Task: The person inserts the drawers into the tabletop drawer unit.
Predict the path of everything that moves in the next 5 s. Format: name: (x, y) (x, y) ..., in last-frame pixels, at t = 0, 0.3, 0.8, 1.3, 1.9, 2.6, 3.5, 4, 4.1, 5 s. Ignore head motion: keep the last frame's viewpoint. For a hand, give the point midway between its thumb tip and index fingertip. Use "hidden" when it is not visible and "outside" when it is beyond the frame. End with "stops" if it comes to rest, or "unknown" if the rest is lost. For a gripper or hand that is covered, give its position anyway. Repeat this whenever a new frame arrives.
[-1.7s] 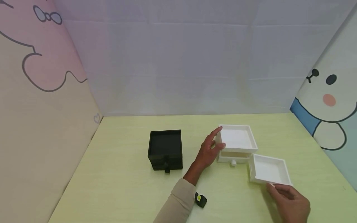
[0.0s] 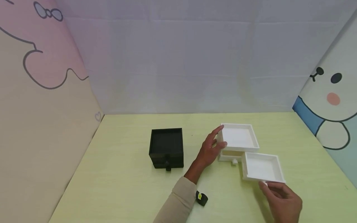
white drawer with knob: (263, 167) (258, 166) (248, 165) (243, 165) (240, 164) (242, 163) (241, 161) (240, 160) (240, 160) (240, 157)
right hand: (262, 185) (256, 184) (248, 183) (243, 183) (240, 180) (242, 180) (242, 175) (241, 173) (241, 172) (240, 166)

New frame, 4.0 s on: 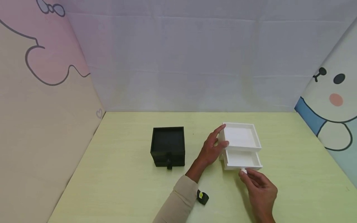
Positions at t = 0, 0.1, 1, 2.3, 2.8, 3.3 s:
right hand: (243, 172) (243, 171) (242, 165) (240, 158) stops

